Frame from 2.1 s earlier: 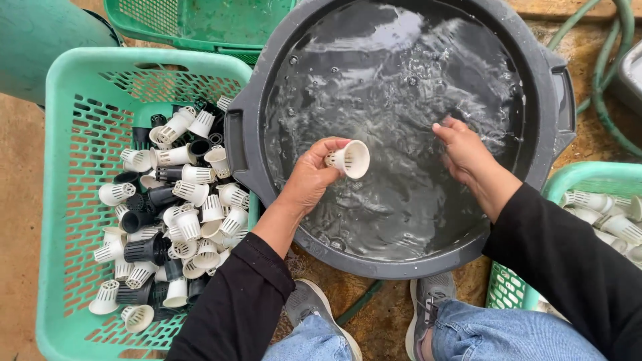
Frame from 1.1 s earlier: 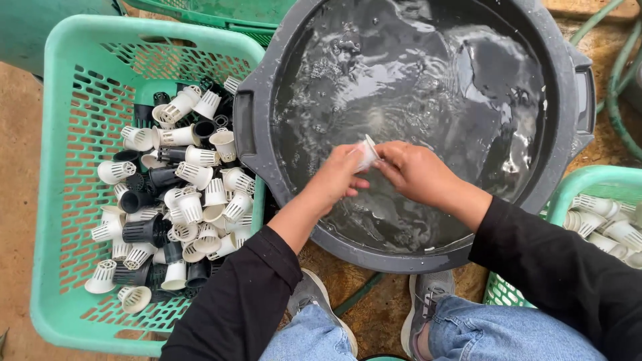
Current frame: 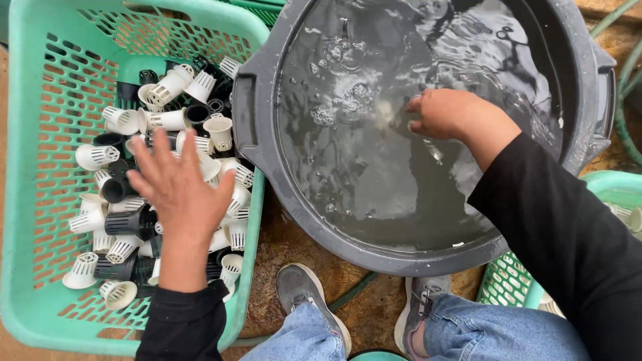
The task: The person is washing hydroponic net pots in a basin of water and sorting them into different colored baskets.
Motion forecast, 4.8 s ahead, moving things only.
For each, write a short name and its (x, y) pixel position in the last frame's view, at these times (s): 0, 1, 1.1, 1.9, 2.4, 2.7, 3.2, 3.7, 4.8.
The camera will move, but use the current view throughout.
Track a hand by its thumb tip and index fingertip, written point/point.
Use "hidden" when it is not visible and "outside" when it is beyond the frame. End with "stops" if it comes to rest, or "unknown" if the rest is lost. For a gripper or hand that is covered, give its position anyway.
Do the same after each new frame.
stack of white net pots: hidden hidden hidden (556, 360) (592, 354) outside outside outside outside
left hand: (234, 176)/(189, 135) (386, 178)/(395, 138) (388, 175)/(397, 154) (397, 181)/(394, 163) (442, 153)/(438, 141) (500, 167)/(494, 152) (497, 152)/(494, 139) (471, 140)/(465, 129) (487, 164)/(484, 151)
right hand: (414, 129)/(412, 110) (430, 124)/(420, 118) (488, 131)/(480, 122) outside (558, 359)/(575, 348) outside outside outside (543, 335)/(551, 322)

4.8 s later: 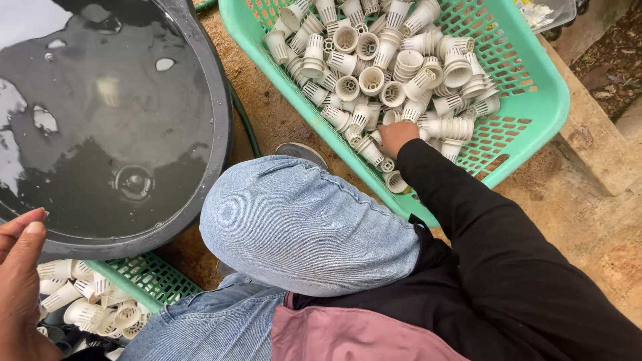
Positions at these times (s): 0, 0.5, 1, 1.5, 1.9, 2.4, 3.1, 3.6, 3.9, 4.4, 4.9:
white slotted net pot: hidden hidden hidden (428, 165) (425, 163) (430, 142) outside (14, 254) (30, 254) (90, 234) (80, 236)
white slotted net pot: hidden hidden hidden hidden hidden hidden outside outside outside (60, 228) (47, 257)
left hand: (38, 227)/(41, 214) (37, 229)/(42, 221) (38, 230)/(40, 221) (52, 214)/(55, 205) (61, 209)/(64, 201) (70, 229)/(69, 217) outside (24, 277)/outside (34, 275)/(16, 259) (94, 255)/(67, 248) (83, 255)/(61, 247)
right hand: (384, 146)/(381, 131) (384, 140)/(385, 139) (381, 139)/(378, 136) (466, 126)/(455, 109) (443, 164)/(446, 153) (439, 147)/(452, 138) outside outside/(7, 216) (54, 209)/(55, 196) (133, 192)/(128, 187) (123, 227)/(110, 200)

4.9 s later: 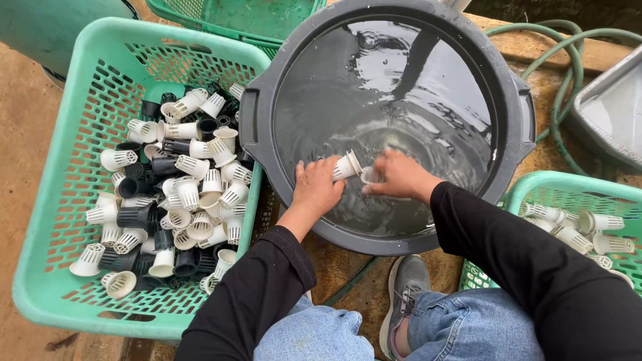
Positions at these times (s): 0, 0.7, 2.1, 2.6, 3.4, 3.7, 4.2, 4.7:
white slotted net pot: (346, 166) (358, 171) (341, 156) (349, 160) (349, 175) (346, 166) (350, 168) (362, 171)
white slotted net pot: (371, 178) (329, 217) stops
left hand: (342, 179)/(337, 159) (354, 185)/(345, 177) (342, 160)/(337, 151) (348, 183)/(345, 146) (349, 186)/(346, 161) (342, 178)/(339, 156) (356, 187)/(342, 150) (362, 186)/(355, 165)
right hand: (366, 194)/(378, 172) (374, 181)/(355, 158) (349, 155)/(344, 163) (352, 157)/(350, 166) (352, 167)/(350, 159) (347, 165)/(352, 170) (357, 165)/(361, 172) (373, 171)/(374, 164)

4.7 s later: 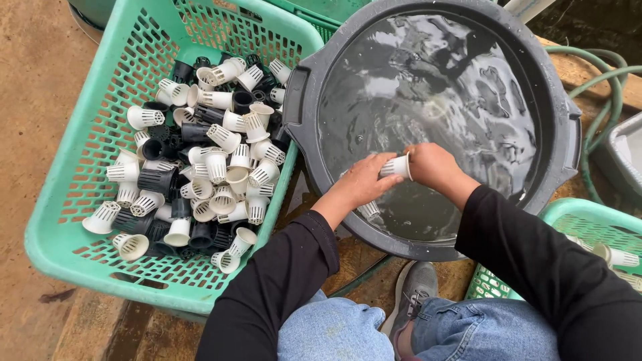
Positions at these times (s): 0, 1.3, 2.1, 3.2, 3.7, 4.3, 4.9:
white slotted net pot: (396, 167) (381, 144) (392, 157) (409, 167) (408, 166) (236, 160) (219, 224)
white slotted net pot: (368, 210) (368, 210) (368, 210) (368, 210) (368, 210) (355, 177) (402, 175)
left hand: (398, 182)/(393, 160) (387, 156)/(380, 143) (373, 143)/(392, 151) (398, 179)/(401, 152) (378, 150)/(383, 135) (244, 163)/(215, 142) (405, 192)/(397, 159)
right hand: (406, 170)/(408, 163) (393, 147)/(383, 152) (396, 150)/(404, 147) (405, 166)/(404, 162) (413, 169)/(401, 150) (358, 199)/(354, 174) (407, 168)/(406, 174)

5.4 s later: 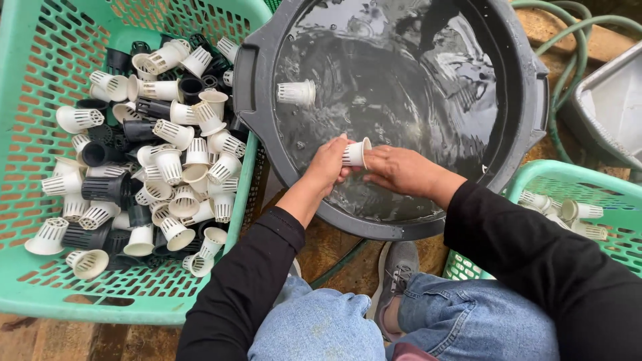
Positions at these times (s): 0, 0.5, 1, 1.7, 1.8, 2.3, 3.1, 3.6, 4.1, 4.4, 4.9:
white slotted net pot: (356, 153) (371, 157) (358, 152) (384, 174) (377, 159) (364, 138) (356, 144) (351, 150) (400, 150) (376, 146) (373, 141)
left hand: (347, 137)/(357, 145) (375, 171)/(371, 139) (341, 129)/(358, 144) (367, 155)/(364, 130) (379, 172)/(376, 132) (366, 148)/(361, 130) (342, 133)/(349, 134) (340, 135)/(357, 132) (352, 138)/(351, 122) (369, 156)/(370, 136) (365, 145)/(367, 132)
right hand: (368, 180)/(357, 164) (376, 145)/(371, 155) (386, 145)/(380, 125) (402, 174)/(394, 169) (388, 162)/(383, 160) (382, 142)/(376, 135) (366, 164)/(359, 149) (403, 128)/(397, 118) (403, 163)/(405, 161) (379, 145)/(371, 151) (378, 140)/(372, 144)

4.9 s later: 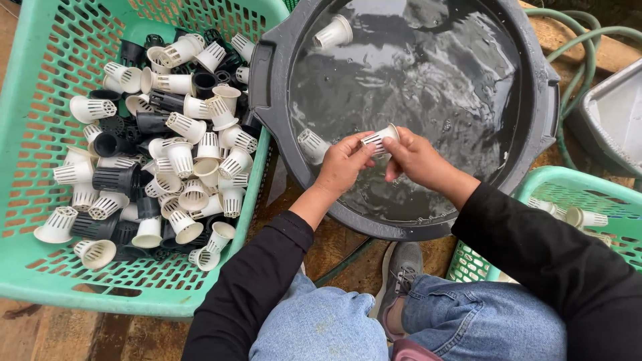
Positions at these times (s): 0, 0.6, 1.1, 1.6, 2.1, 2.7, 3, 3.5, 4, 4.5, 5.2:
white slotted net pot: (381, 140) (235, 129) (152, 225) stops
white slotted net pot: (313, 145) (313, 145) (313, 145) (338, 147) (397, 145) (395, 138) (405, 150) (394, 144) (387, 138) (382, 139) (371, 139)
left hand: (373, 145)/(375, 132) (244, 150)/(222, 125) (222, 190)/(185, 165) (345, 164)/(328, 118) (397, 159)/(390, 149) (387, 158)/(385, 140) (391, 166)/(400, 146) (389, 164)/(390, 141) (384, 158)/(379, 135) (379, 150)/(374, 134) (351, 129)/(365, 126)
right hand: (386, 140)/(380, 143) (405, 121)/(404, 106) (329, 147)/(311, 107) (366, 139)/(360, 128) (404, 148)/(407, 148) (402, 142)/(401, 150) (406, 133)/(400, 149) (403, 136)/(393, 147) (400, 143)/(395, 148) (393, 161)/(388, 146) (416, 125)/(393, 122)

